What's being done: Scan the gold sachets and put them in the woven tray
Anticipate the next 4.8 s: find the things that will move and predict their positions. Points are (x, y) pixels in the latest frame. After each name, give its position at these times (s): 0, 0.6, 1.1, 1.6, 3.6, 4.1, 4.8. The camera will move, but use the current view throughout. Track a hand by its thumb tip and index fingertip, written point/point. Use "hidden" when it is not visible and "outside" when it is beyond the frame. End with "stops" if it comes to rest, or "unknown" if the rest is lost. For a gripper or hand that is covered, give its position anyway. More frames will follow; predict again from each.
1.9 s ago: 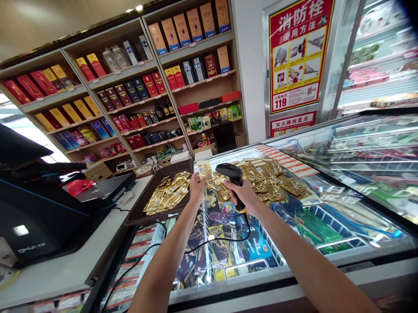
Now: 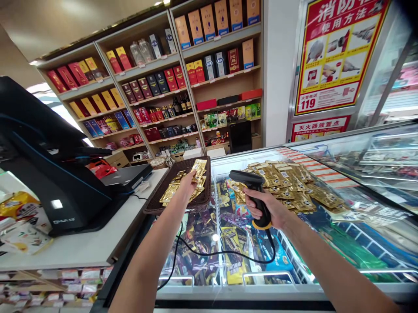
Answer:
black and yellow barcode scanner: (253, 189) (260, 182) (265, 180) (262, 181) (268, 177) (283, 171) (276, 171)
right hand: (244, 190)/(250, 200) (251, 184)/(255, 190) (256, 180)/(261, 189) (252, 183)/(255, 190) (256, 179)/(262, 185) (271, 168)/(276, 175) (263, 171)/(268, 178)

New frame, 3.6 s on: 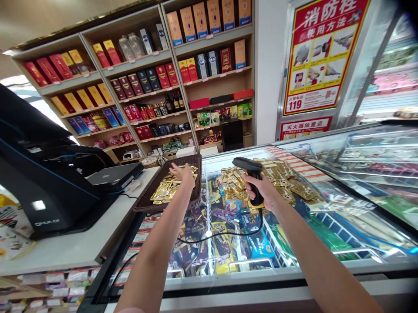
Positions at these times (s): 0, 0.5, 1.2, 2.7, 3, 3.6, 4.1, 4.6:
black and yellow barcode scanner: (253, 174) (267, 168) (260, 168) (241, 181) (242, 182) (261, 172) (262, 168) (257, 169)
gold sachet: hidden hidden hidden (209, 164) (198, 167) hidden hidden hidden
left hand: (194, 161)/(191, 158) (234, 166)/(234, 165) unknown
right hand: (241, 176)/(248, 182) (255, 165)/(260, 172) (248, 168)/(253, 175) (232, 183)/(235, 187) (232, 184)/(234, 187) (249, 173)/(259, 176) (252, 170)/(258, 169) (247, 171)/(253, 175)

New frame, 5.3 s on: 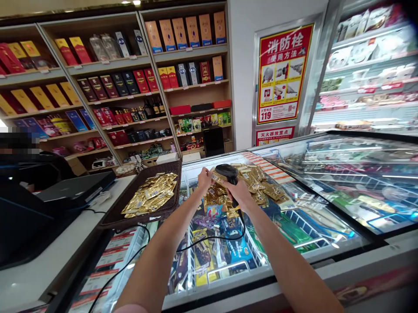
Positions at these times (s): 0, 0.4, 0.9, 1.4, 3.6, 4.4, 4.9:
black and yellow barcode scanner: (229, 177) (228, 180) (219, 185) hidden (244, 174) (224, 182) (209, 193)
gold sachet: (217, 177) (200, 173) (195, 174) (196, 173) hidden hidden hidden
gold sachet: hidden hidden hidden hidden (216, 176) (204, 179) (187, 174)
left hand: (213, 172)/(211, 172) (196, 177)/(195, 176) (190, 178)/(189, 179) (189, 179)/(189, 180) (214, 174)/(210, 170) (202, 177)/(199, 179) (178, 175)/(179, 175)
right hand: (220, 181)/(227, 185) (217, 183)/(224, 188) (209, 190)/(218, 196) unknown

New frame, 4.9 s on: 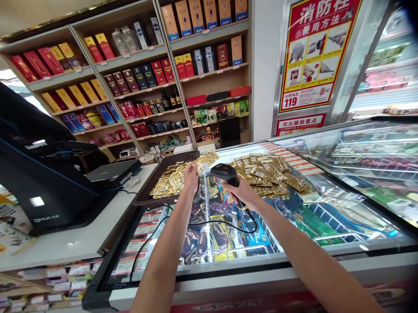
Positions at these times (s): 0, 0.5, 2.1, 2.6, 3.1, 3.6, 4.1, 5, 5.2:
black and yellow barcode scanner: (229, 178) (230, 179) (240, 171) (245, 167) (250, 163) (243, 168) (240, 172) (233, 176) (233, 176)
left hand: (198, 161)/(198, 162) (199, 163)/(199, 164) (180, 161)/(175, 157) unknown
right hand: (220, 184)/(227, 187) (219, 184)/(227, 187) (231, 172)/(239, 179) unknown

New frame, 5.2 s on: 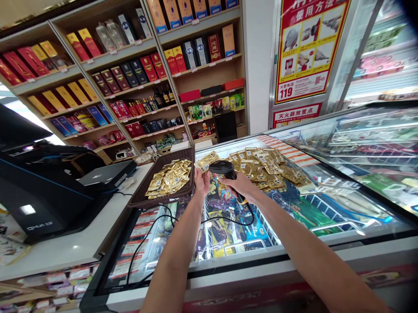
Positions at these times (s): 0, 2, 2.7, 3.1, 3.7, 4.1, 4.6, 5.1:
black and yellow barcode scanner: (227, 172) (251, 158) (246, 160) (242, 161) (234, 166) (230, 170) stops
gold sachet: hidden (226, 162) (222, 165) (207, 157) (208, 165) stops
left hand: (199, 166)/(200, 165) (230, 161)/(226, 162) (216, 162)/(215, 165) (205, 161)/(204, 162) (200, 163)/(202, 164) stops
right hand: (217, 179)/(227, 183) (240, 159)/(246, 165) (235, 163)/(241, 167) (230, 165)/(238, 170) (223, 172)/(232, 177) (220, 175)/(229, 179) (219, 178)/(227, 180) (218, 179)/(227, 182)

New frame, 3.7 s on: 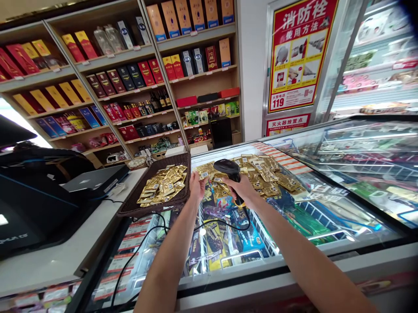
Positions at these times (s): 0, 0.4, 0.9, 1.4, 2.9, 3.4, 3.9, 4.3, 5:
black and yellow barcode scanner: (232, 174) (228, 178) (226, 180) (226, 180) (240, 169) (237, 171) (233, 174) (228, 176) (226, 179)
gold sachet: hidden hidden hidden hidden hidden (217, 173) (202, 167) (197, 162) (199, 163)
left hand: (197, 170)/(199, 171) (195, 170)/(198, 169) (195, 172)/(197, 169) (195, 172)/(196, 169) (181, 166)/(174, 161) (220, 176)/(213, 176) (196, 166)/(195, 167) (188, 166)/(190, 165) (185, 165)/(192, 162)
right hand: (221, 179)/(230, 185) (218, 183)/(226, 187) (216, 186)/(225, 188) (216, 187)/(224, 190) (228, 172)/(234, 179) (226, 173)/(232, 181) (222, 177)/(230, 184) (218, 182)/(226, 188) (216, 185)/(226, 192)

